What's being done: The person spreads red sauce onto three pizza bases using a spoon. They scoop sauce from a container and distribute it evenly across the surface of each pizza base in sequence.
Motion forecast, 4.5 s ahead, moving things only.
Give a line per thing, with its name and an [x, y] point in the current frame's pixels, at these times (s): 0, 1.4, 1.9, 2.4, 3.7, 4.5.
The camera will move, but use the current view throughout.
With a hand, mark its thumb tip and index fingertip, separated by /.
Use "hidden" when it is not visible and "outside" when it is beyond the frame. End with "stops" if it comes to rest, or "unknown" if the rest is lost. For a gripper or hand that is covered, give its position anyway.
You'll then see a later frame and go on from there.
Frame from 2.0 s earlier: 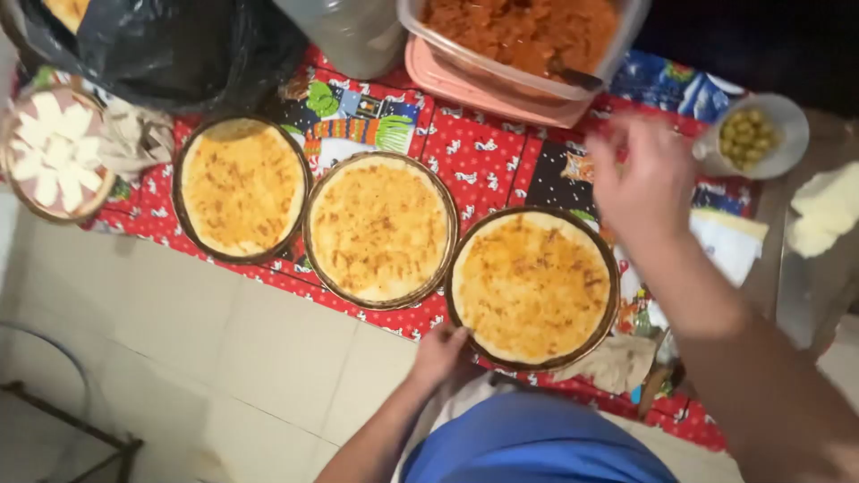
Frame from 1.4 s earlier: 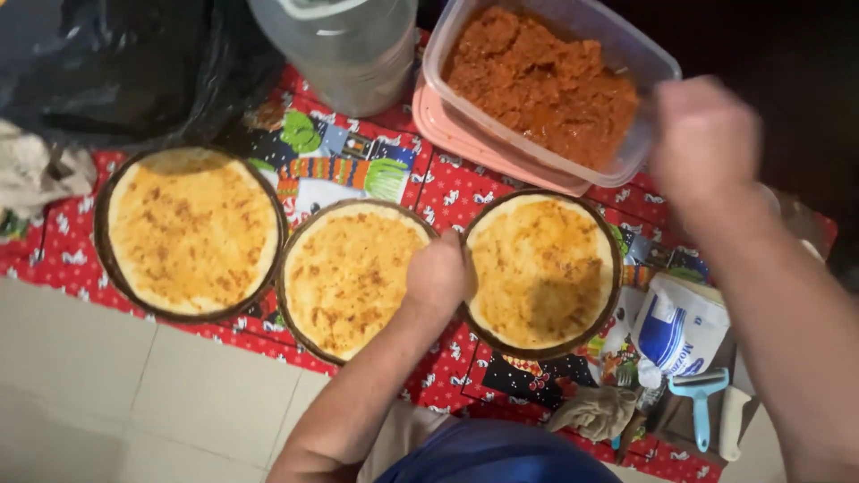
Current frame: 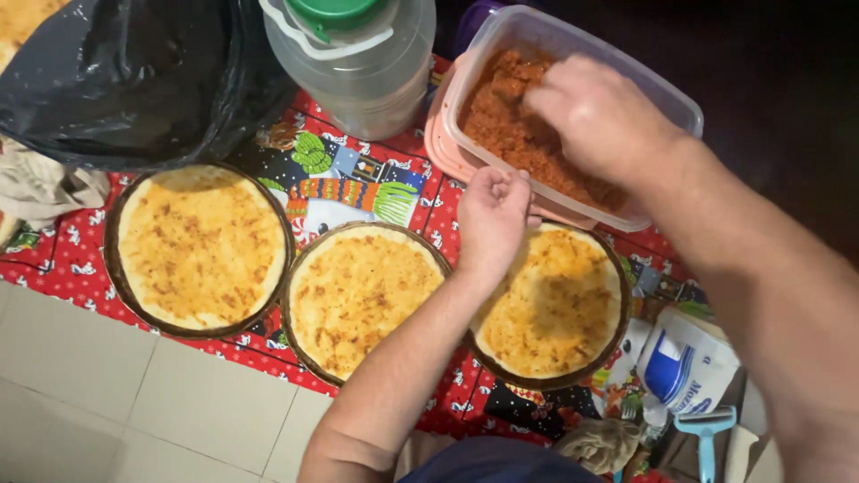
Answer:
metal spoon with dark handle: hidden [669, 149] [667, 198] [685, 216] [680, 193] [721, 208]
left hand: [524, 172]/[518, 190] [525, 167]/[515, 186] [526, 163]/[523, 174] [533, 169]/[536, 179] [563, 174]/[556, 180] [538, 234]/[533, 232]
right hand: [561, 130]/[537, 109] [720, 174]/[664, 149] [689, 203]/[673, 187] [708, 226]/[688, 211] [712, 196]/[690, 186] [784, 240]/[768, 228]

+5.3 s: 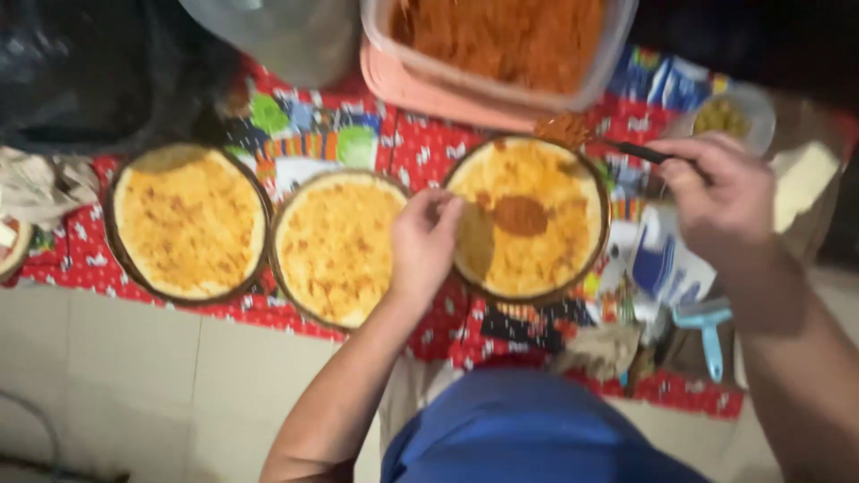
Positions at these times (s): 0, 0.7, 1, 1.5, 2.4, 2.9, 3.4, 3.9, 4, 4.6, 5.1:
metal spoon with dark handle: [611, 142] [554, 253] [538, 260] [530, 220] [525, 257] [527, 238] [522, 222] [498, 249] [503, 263] [528, 272] [535, 254]
pizza base in dark round pan: [523, 219] [527, 215] [534, 227] [539, 227] [534, 226] [536, 232] [532, 233] [536, 229] [534, 226] [539, 235] [535, 223]
left hand: [458, 202]/[459, 201] [459, 272]/[449, 261] [454, 253]/[439, 220] [454, 242]/[451, 226] [455, 237]/[452, 227] [456, 241]/[451, 228] [450, 274]/[449, 263] [460, 262]/[445, 230] [457, 263]/[442, 233] [464, 269]/[446, 232] [458, 263]/[445, 240]
right hand: [667, 160]/[653, 145] [580, 263]/[585, 255] [576, 269]/[572, 261] [562, 233]/[555, 227] [556, 260]/[547, 257] [554, 258]/[550, 252] [551, 237]/[541, 233] [541, 267]/[537, 261] [537, 268]/[534, 263] [556, 280]/[554, 274] [567, 269]/[566, 263]

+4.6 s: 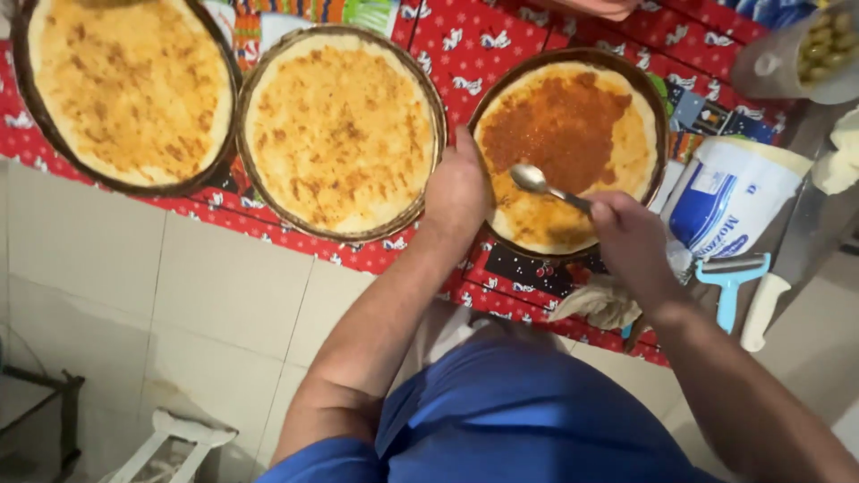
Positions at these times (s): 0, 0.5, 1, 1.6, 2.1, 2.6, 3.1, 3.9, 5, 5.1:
metal spoon with dark handle: [554, 192] [564, 173] [535, 131] [533, 169] [549, 185] [570, 163] [584, 150] [552, 126] [539, 161] [578, 149]
pizza base in dark round pan: [568, 153] [565, 139] [561, 136] [567, 156] [565, 143] [574, 139] [571, 130] [568, 131] [578, 127] [575, 124]
left hand: [479, 181]/[463, 134] [473, 174]/[460, 145] [464, 172]/[459, 157] [472, 215]/[460, 192] [481, 171]/[461, 127] [478, 160]/[466, 107] [473, 168]/[460, 126] [477, 156]/[466, 121] [489, 129]/[491, 120] [461, 135]/[476, 97]
right hand: [588, 203]/[584, 197] [601, 192]/[598, 187] [574, 144]/[569, 134] [571, 176]/[562, 169] [586, 191]/[580, 187] [601, 174]/[593, 167] [618, 166]/[609, 164] [594, 135]/[584, 129] [585, 172]/[567, 173] [618, 174]/[595, 184]

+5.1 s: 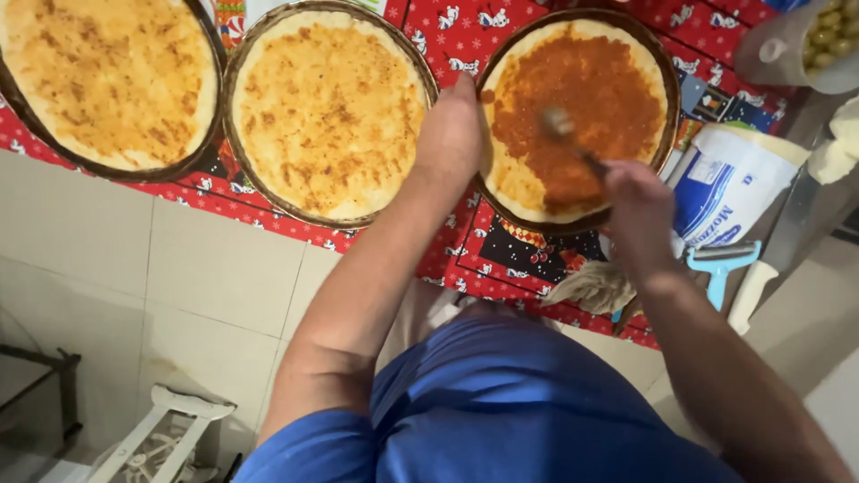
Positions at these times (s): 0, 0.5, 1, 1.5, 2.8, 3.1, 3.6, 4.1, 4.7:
metal spoon with dark handle: [578, 146] [540, 162] [576, 85] [573, 152] [536, 152] [584, 95] [544, 130] [538, 172] [574, 122]
left hand: [460, 127]/[477, 89] [465, 134]/[470, 88] [479, 148]/[470, 112] [454, 132]/[470, 88] [478, 121]/[475, 103] [472, 150]/[470, 131] [464, 139]/[460, 114] [464, 136]/[472, 132] [467, 137]/[472, 116]
right hand: [617, 173]/[594, 182] [584, 176]/[570, 173] [616, 107]/[606, 100] [609, 168]/[587, 178] [576, 164]/[567, 156] [623, 115]/[615, 107] [576, 151]/[571, 155] [587, 166]/[571, 172] [611, 149]/[605, 156]

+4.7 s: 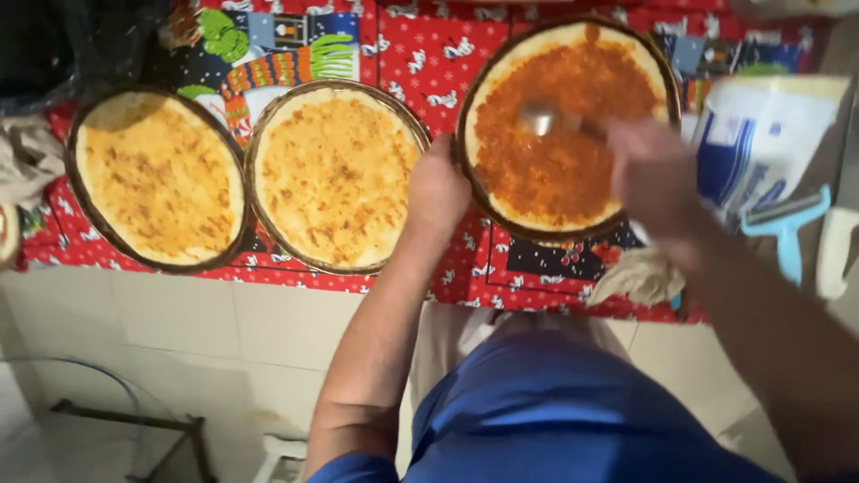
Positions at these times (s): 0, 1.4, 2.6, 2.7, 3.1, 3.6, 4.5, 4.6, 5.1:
metal spoon with dark handle: [570, 125] [568, 166] [605, 126] [586, 125] [554, 117] outside [590, 129] [557, 183] [550, 125]
pizza base in dark round pan: [568, 129] [569, 143] [571, 148] [571, 149] [573, 148] [567, 160] [568, 151] stops
left hand: [463, 171]/[465, 149] [467, 199]/[456, 175] [474, 201]/[463, 188] [471, 200]/[465, 185] [472, 203]/[466, 190] [456, 191]/[465, 182] [465, 199]/[462, 175] [466, 188]/[463, 174] [458, 203]/[462, 194]
right hand: [615, 141]/[612, 149] [620, 178]/[596, 182] [641, 151]/[636, 147] [617, 168]/[612, 162] [588, 143]/[591, 136] outside [656, 131]/[636, 130] [601, 179]/[594, 177] [607, 141]/[596, 138]

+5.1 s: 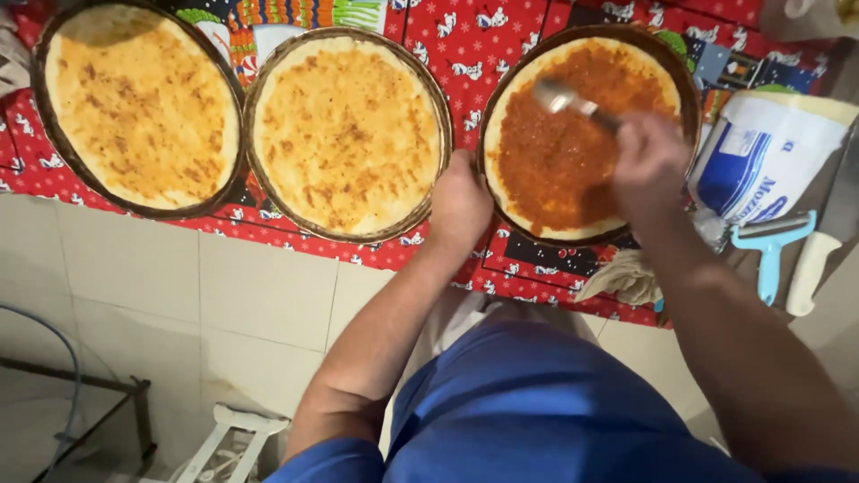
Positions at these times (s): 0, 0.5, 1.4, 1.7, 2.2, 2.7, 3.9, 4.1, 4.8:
metal spoon with dark handle: [580, 106] [638, 116] [586, 171] [616, 119] [542, 196] [548, 206] [680, 274] [696, 249] [708, 266]
pizza base in dark round pan: [589, 136] [587, 142] [588, 159] [591, 163] [593, 161] [590, 166] [554, 209] [553, 224] [475, 183]
pizza base in metal-rimmed round pan: [348, 136] [348, 136] [348, 136] [348, 136] [348, 136] [348, 136] [348, 136] [348, 136] [285, 151]
left hand: [473, 174]/[478, 166] [487, 206]/[483, 215] [486, 209]/[476, 197] [489, 213]/[480, 205] [481, 196]/[478, 187] [480, 213]/[476, 209] [462, 250]/[467, 230] [393, 246]/[389, 241] [236, 278]/[191, 259]
right hand: [636, 129]/[623, 125] [681, 151]/[668, 145] [621, 197]/[614, 190] [651, 146]/[644, 141] [581, 212]/[574, 205] [577, 237]/[576, 227] [610, 285]/[617, 273] [693, 279]/[651, 252] [549, 212]/[552, 198]

